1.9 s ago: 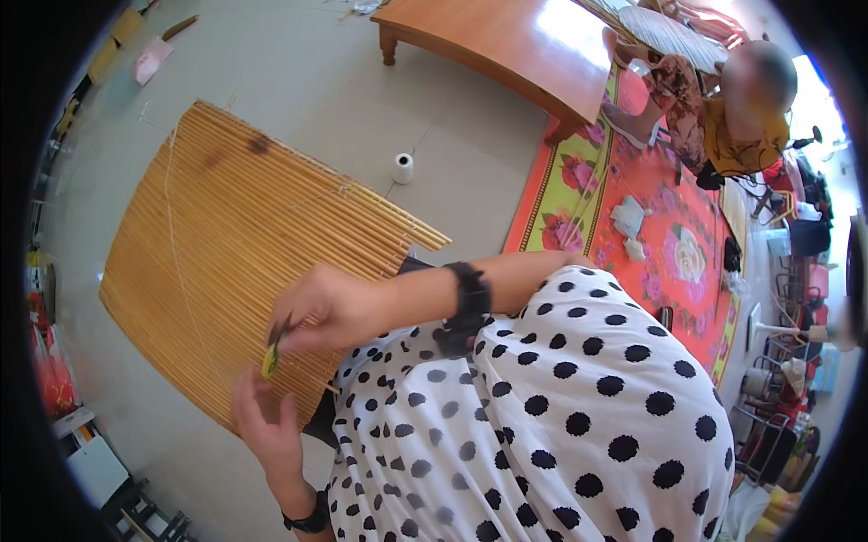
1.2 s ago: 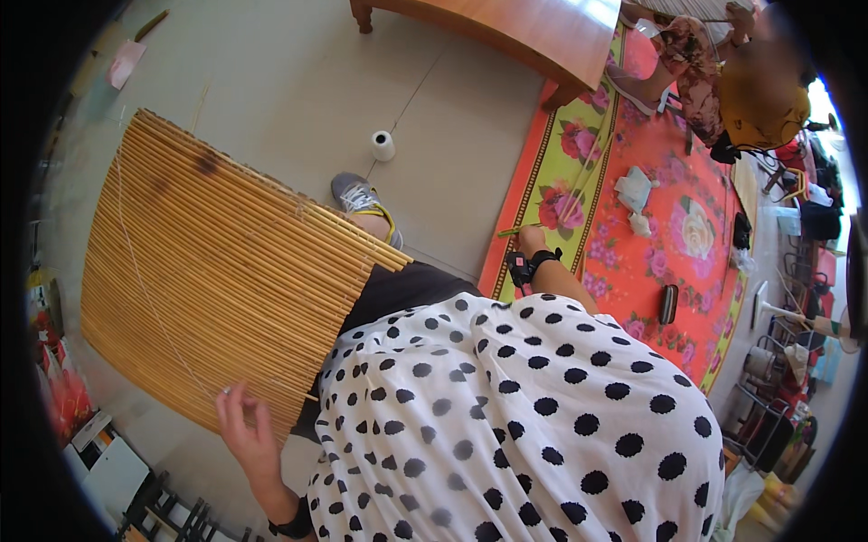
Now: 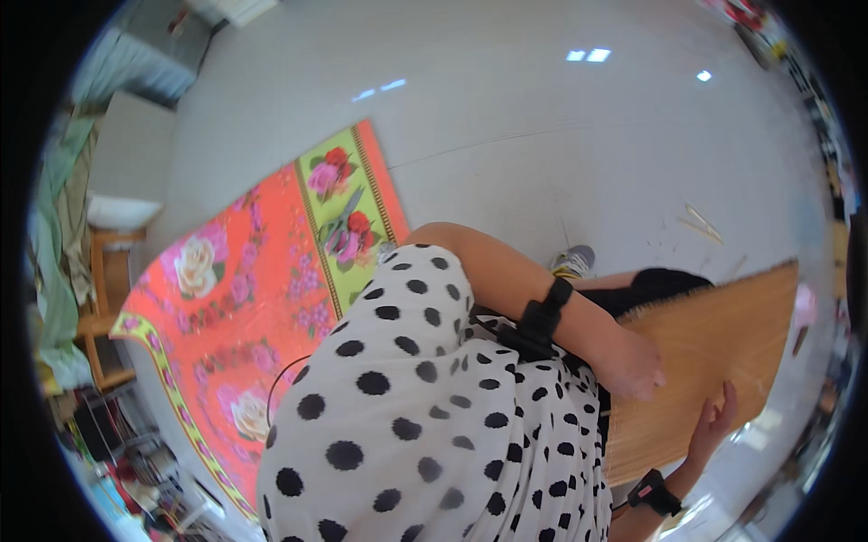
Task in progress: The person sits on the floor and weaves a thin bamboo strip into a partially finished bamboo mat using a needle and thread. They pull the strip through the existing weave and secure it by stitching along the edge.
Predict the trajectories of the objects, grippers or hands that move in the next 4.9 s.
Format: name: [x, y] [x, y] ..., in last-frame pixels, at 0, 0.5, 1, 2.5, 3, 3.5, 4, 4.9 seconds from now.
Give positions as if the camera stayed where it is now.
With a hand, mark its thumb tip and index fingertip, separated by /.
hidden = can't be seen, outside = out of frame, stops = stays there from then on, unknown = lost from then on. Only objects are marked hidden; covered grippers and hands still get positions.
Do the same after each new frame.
bamboo stick mat: [692, 366] [711, 385] [710, 411] [700, 376] [698, 377] [713, 377] [725, 379] [727, 361]
short thin bamboo strip: hidden hidden hidden hidden hidden hidden [680, 331] [615, 316]
left hand: [628, 390]/[630, 382] [395, 172]/[393, 163] [340, 206]/[335, 205] [623, 281]/[635, 292] [633, 364]/[636, 373] [663, 353]/[670, 365] [661, 325]/[678, 334] [594, 316]/[602, 311]
right hand: [713, 399]/[729, 384] [718, 407]/[736, 386] [721, 431]/[739, 412] [712, 395]/[737, 383] [713, 396]/[741, 378] [710, 396]/[729, 371] [673, 373]/[681, 351] [668, 362]/[680, 349]

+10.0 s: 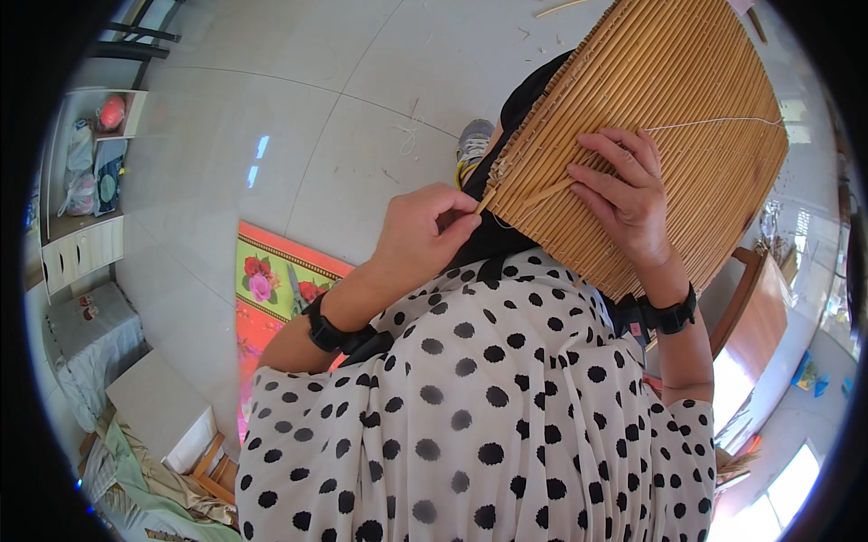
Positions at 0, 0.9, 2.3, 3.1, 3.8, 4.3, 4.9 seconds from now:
short thin bamboo strip: [484, 202] [477, 188] [480, 174] [473, 183] [473, 185] [477, 177] [480, 169]
short flat bamboo strip: hidden [543, 177] [540, 179] [543, 176] [541, 206] [528, 210] [526, 210]
left hand: [472, 220]/[469, 213] [462, 205]/[461, 201] [468, 191]/[463, 182] [447, 201]/[456, 195] [452, 206]/[452, 202] [456, 200]/[455, 193] [458, 188]/[456, 181]

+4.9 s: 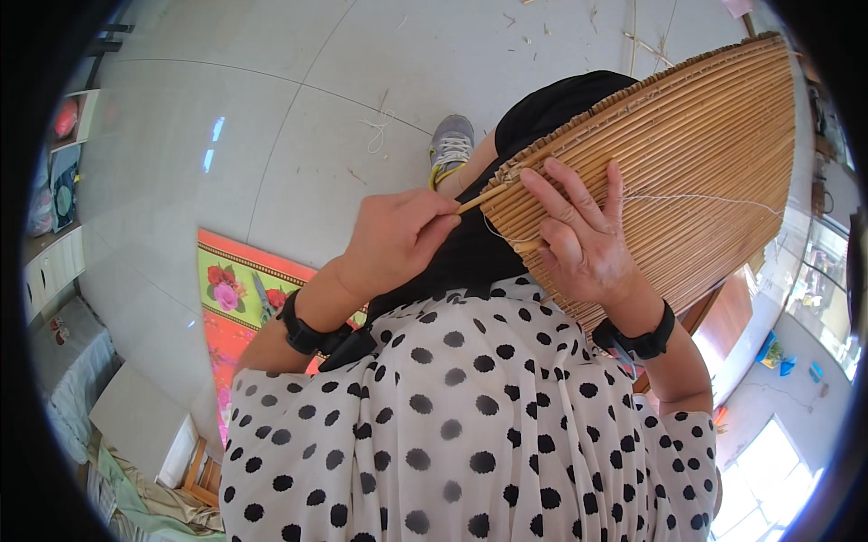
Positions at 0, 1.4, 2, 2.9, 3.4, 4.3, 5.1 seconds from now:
short flat bamboo strip: [526, 247] [525, 255] [520, 254] [504, 264] [498, 240] [483, 190] [489, 192]
left hand: [452, 220]/[449, 212] [456, 233]/[461, 217] [458, 218]/[464, 204] [461, 232]/[468, 216] [489, 287]/[497, 265] [444, 205]/[445, 196] [456, 208]/[452, 202]
right hand: [541, 239]/[558, 242] [546, 243]/[555, 243] [543, 248]/[554, 247] [527, 249]/[535, 251] [524, 246]/[533, 247] [510, 267]/[524, 248] [509, 267]/[521, 247]

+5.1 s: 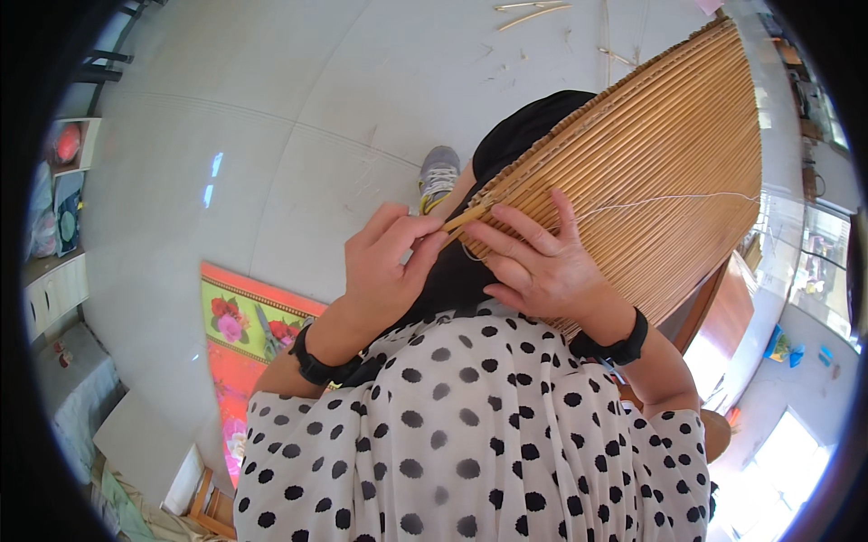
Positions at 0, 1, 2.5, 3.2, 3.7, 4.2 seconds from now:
short flat bamboo strip: [467, 217] [471, 207] [481, 204] [480, 206] [481, 205] [487, 199]
left hand: [437, 234]/[433, 228] [446, 231]/[451, 216] [457, 225]/[459, 212] [450, 231]/[460, 213] [450, 234]/[467, 211] [457, 224]/[473, 204]

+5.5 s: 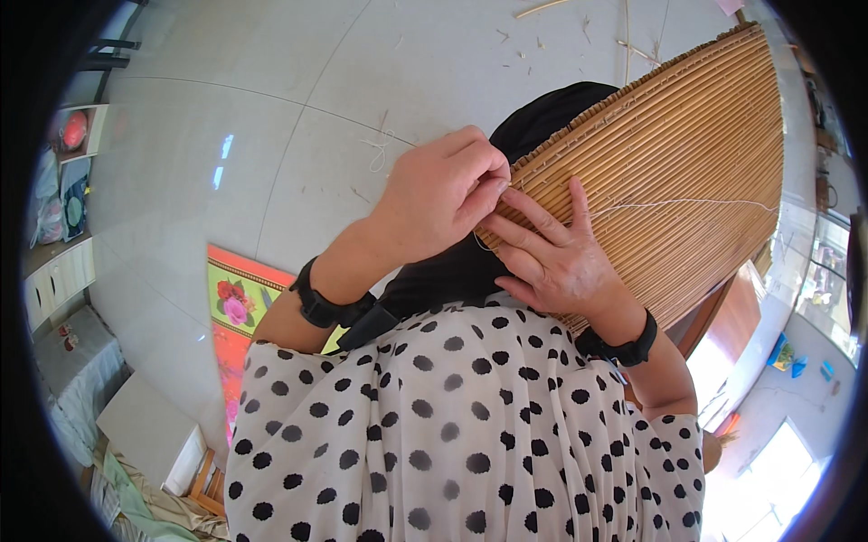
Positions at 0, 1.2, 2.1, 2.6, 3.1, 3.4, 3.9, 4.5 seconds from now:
left hand: [493, 179]/[492, 177] [465, 215]/[480, 194] [468, 211]/[481, 191] [485, 197]/[493, 194] [474, 210]/[466, 212] [477, 215]/[468, 213] [473, 206]/[479, 205] [482, 207]/[490, 192]
right hand: [506, 275]/[515, 260] [512, 276]/[517, 256] [510, 270]/[531, 253] [506, 269]/[540, 257] [507, 266]/[529, 254] [507, 263]/[524, 250] unknown

